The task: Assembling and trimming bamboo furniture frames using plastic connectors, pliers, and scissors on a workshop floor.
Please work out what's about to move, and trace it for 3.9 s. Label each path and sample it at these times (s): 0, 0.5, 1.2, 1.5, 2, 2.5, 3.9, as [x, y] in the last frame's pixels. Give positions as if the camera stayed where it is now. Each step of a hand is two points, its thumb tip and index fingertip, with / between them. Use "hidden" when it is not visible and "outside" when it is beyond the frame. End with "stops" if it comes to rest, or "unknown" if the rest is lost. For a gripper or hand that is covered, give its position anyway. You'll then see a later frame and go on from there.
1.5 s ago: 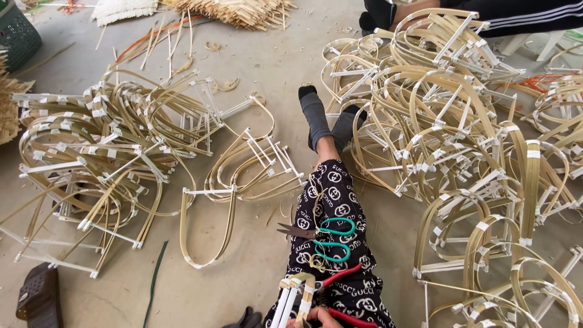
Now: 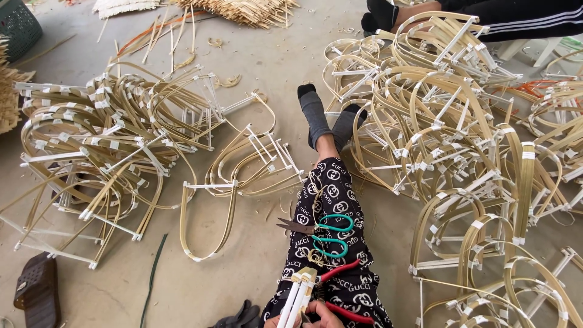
bent bamboo frame with white connectors: hidden [297, 298] [299, 300] [299, 300] [292, 304] [278, 304] outside

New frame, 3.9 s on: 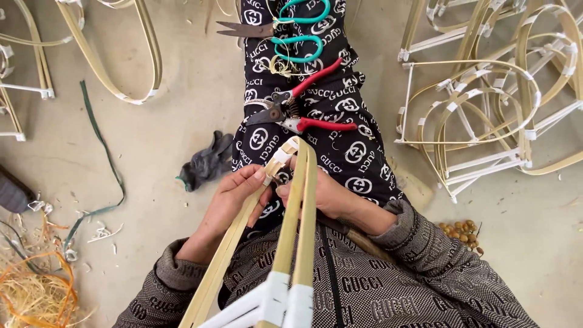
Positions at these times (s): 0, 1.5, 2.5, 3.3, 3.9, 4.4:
bent bamboo frame with white connectors: [278, 248] [243, 239] [248, 226] [281, 238] [263, 230] [275, 233]
left hand: [261, 173]/[271, 180] [263, 173]/[270, 184] [263, 179]/[278, 175] [263, 189]/[276, 191] [259, 195]/[273, 199] [258, 198]/[270, 203]
right hand: [278, 190]/[271, 174] [289, 185]/[303, 199] [280, 192]/[272, 164] [270, 206]/[270, 168] [272, 208]/[274, 192] [271, 201]/[268, 191]

